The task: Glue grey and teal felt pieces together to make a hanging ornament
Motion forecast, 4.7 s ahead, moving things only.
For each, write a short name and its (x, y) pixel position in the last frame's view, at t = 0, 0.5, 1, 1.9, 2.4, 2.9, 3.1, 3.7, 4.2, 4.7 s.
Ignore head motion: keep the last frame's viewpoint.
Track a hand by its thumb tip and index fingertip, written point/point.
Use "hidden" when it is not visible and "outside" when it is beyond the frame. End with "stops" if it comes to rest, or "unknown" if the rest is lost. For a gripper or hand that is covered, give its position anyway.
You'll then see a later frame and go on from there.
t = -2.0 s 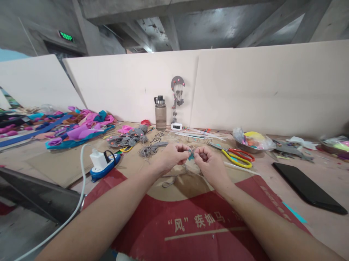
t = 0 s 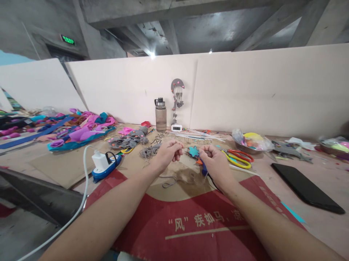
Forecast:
left hand: (182, 146)/(183, 150) (194, 152)/(192, 155) (193, 154)/(191, 156) (192, 155)/(191, 155) (194, 155)/(192, 155) (192, 156)/(191, 157) (191, 156)/(190, 157) (192, 156)/(191, 158) (193, 156)/(192, 157) (192, 157)/(194, 157)
right hand: (199, 150)/(200, 154) (196, 153)/(198, 156) (195, 156)/(196, 157) stops

